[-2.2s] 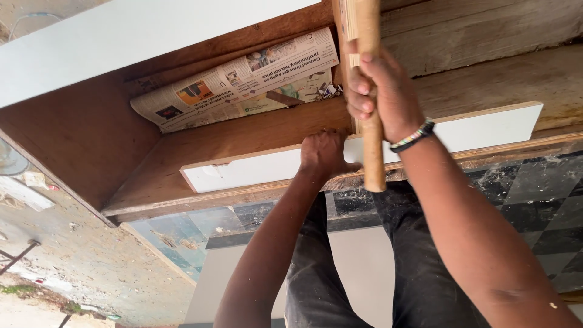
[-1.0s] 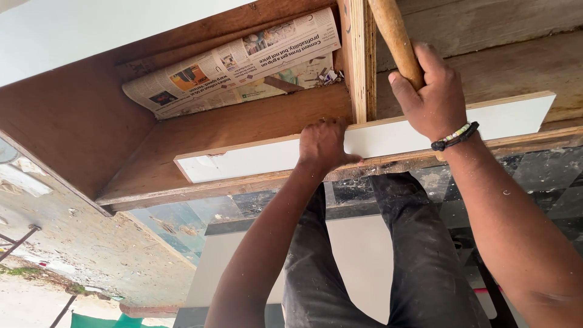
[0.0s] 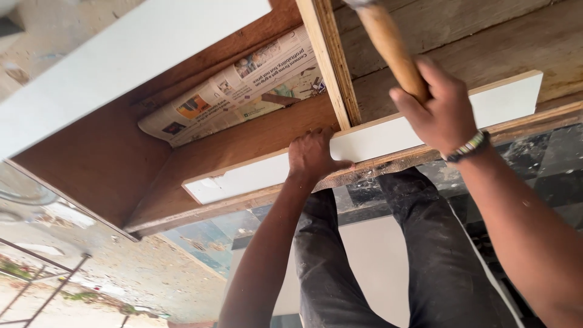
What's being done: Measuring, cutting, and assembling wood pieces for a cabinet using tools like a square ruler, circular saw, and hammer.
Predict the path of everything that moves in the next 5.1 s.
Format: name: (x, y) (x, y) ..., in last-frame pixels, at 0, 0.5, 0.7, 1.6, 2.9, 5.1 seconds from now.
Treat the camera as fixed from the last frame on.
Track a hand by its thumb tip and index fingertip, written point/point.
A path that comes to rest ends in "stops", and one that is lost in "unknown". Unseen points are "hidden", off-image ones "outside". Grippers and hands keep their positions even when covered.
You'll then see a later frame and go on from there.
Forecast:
wooden-handled ball-peen hammer: (398, 59) (494, 227) (478, 219) hidden hidden hidden
long white board with chipped edge: (366, 141) (359, 149) (365, 181) (445, 154) outside hidden
left hand: (354, 170)/(328, 135) (347, 182)/(318, 147) (357, 219)/(324, 177) (441, 180)/(400, 147) (258, 135)/(229, 132) (327, 37)/(304, 22)
right hand: (394, 89)/(403, 73) (543, 194)/(532, 191) (527, 189)/(518, 187) (473, 199)/(448, 176) outside unknown

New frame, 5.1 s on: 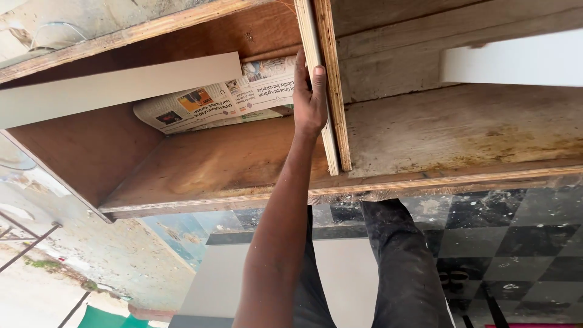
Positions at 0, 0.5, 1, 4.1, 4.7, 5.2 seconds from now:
short white plywood board: (316, 82) (314, 88) (309, 91) (343, 116) (325, 102) (297, 104)
left hand: (319, 67)/(301, 47) (317, 72)/(294, 56) (328, 77)/(292, 57) (354, 172)/(331, 134) (341, 180)/(327, 143) (334, 182)/(319, 150)

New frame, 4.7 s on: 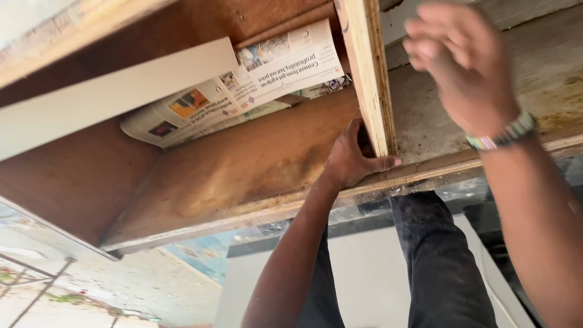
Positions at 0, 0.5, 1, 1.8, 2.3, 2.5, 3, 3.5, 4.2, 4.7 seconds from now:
wooden-handled ball-peen hammer: hidden hidden hidden (507, 205) (417, 150) (418, 154) (432, 150) (479, 93) outside outside
short white plywood board: (366, 73) (325, 79) (295, 69) (342, 78) (348, 97) (351, 96) (361, 87) (353, 58) (344, 61) (313, 76)
left hand: (400, 166)/(367, 124) (388, 170)/(358, 135) (365, 176)/(344, 144) (380, 171)/(349, 125) (373, 175)/(353, 120) (372, 174)/(354, 117) (379, 169)/(356, 111) (387, 79)/(323, 52) (362, 30)/(315, 11) (325, 59)/(311, 56)
right hand: (433, 54)/(430, 29) (480, 186)/(468, 184) (407, 136)/(406, 140) (513, 224)/(508, 195) (453, 156)/(422, 131) (457, 163)/(419, 134) (469, 156)/(431, 128) (474, 125)/(471, 91) outside (576, 207)/(568, 175)

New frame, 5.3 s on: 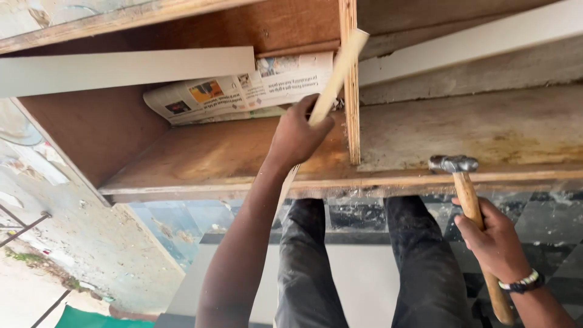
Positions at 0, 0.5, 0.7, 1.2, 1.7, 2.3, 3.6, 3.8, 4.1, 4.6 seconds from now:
wooden-handled ball-peen hammer: (474, 217) (459, 226) (471, 228) (438, 264) (404, 248) outside (551, 257) (489, 272) (431, 322) (516, 316)
short white plywood board: (321, 114) (315, 100) (297, 106) (258, 295) outside outside outside outside outside outside
left hand: (332, 119)/(316, 99) (320, 87)/(321, 87) (298, 98)/(308, 88) (231, 264)/(272, 251) outside outside outside outside outside outside
right hand: (457, 219)/(455, 202) (444, 226)/(442, 210) (457, 227)/(453, 217) (425, 270)/(428, 270) (418, 277)/(439, 266) outside (551, 279)/outside (484, 292)/(509, 289) outside outside

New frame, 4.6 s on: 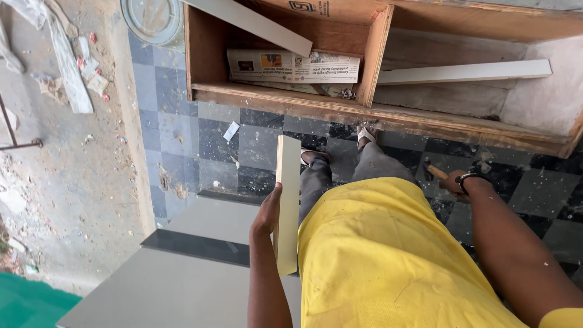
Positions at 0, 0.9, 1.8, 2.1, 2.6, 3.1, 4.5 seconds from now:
wooden-handled ball-peen hammer: (441, 176) (436, 132) (318, 146) (316, 143) (228, 82) (160, 105) (342, 181)
short white plywood board: (287, 205) (297, 212) (177, 211) (169, 219) (106, 205) (24, 152) (317, 82)
left hand: (276, 183)/(293, 190) (281, 195)/(301, 194) (162, 192)/(188, 196) (150, 199)/(176, 199) (80, 199)/(107, 186) (1, 141)/(33, 134) (321, 64)/(326, 84)
right hand: (440, 183)/(452, 193) (433, 142)/(442, 144) (313, 154)/(322, 153) (314, 152)/(328, 158) (232, 92)/(240, 88) (156, 117)/(170, 117) (331, 183)/(332, 178)

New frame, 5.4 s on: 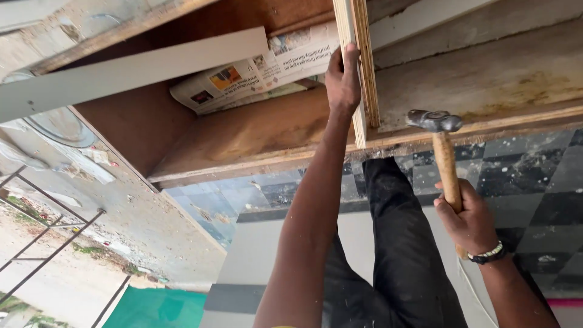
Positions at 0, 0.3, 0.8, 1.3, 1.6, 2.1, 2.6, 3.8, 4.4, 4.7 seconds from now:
wooden-handled ball-peen hammer: (447, 173) (399, 192) (406, 173) (414, 175) (447, 154) (377, 57) (380, 57) (394, 170) (405, 162) (383, 76)
short white plywood board: (351, 64) (356, 75) (353, 73) (341, 50) (347, 48) (343, 50) (352, 73) (349, 63) (341, 56) (339, 53)
left hand: (352, 47)/(344, 46) (351, 46)/(344, 40) (346, 43)/(351, 46) (343, 42)/(348, 49) (349, 50)/(351, 44) (347, 51)/(352, 51) (350, 49)/(349, 47) (342, 42)/(350, 46) (339, 45)/(345, 55) (342, 53)/(340, 52)
right hand: (439, 199)/(440, 186) (414, 209)/(416, 191) (417, 189)/(416, 165) (427, 190)/(425, 166) (451, 167)/(453, 147) (394, 74)/(396, 50) (394, 74)/(397, 63) (408, 179)/(408, 159) (414, 172)/(413, 153) (398, 92)/(403, 73)

